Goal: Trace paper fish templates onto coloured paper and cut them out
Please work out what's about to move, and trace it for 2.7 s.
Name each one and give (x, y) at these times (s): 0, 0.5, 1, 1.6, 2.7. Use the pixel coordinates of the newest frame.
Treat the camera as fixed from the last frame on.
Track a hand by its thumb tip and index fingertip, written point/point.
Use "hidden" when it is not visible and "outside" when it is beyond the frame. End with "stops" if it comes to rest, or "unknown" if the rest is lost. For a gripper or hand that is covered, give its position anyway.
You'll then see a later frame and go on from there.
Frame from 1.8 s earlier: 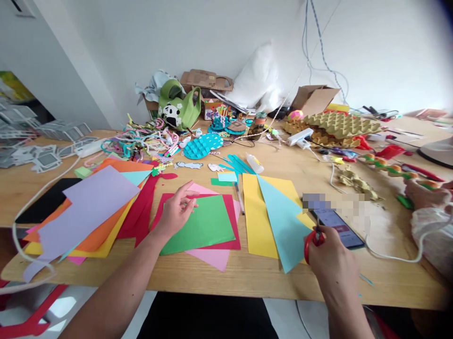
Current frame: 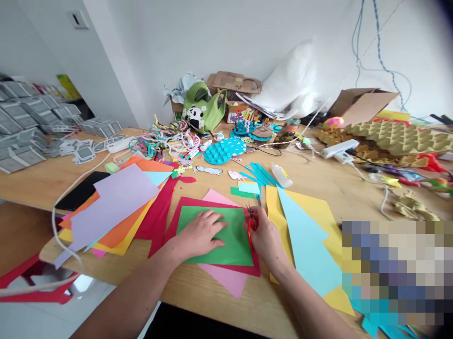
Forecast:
red-handled scissors: (251, 222) (253, 223) (256, 223) (274, 215) (269, 217)
green paper sheet: (216, 235) (215, 236) (216, 234) (226, 228) (225, 220)
left hand: (224, 245)/(229, 227) (222, 244)/(228, 224) (224, 236)/(229, 216) (224, 266)/(241, 219) (202, 207)/(202, 217)
right hand: (248, 223)/(247, 214) (243, 222)/(249, 210) (244, 221)/(251, 209) (258, 212)/(269, 205) (254, 212)/(260, 206)

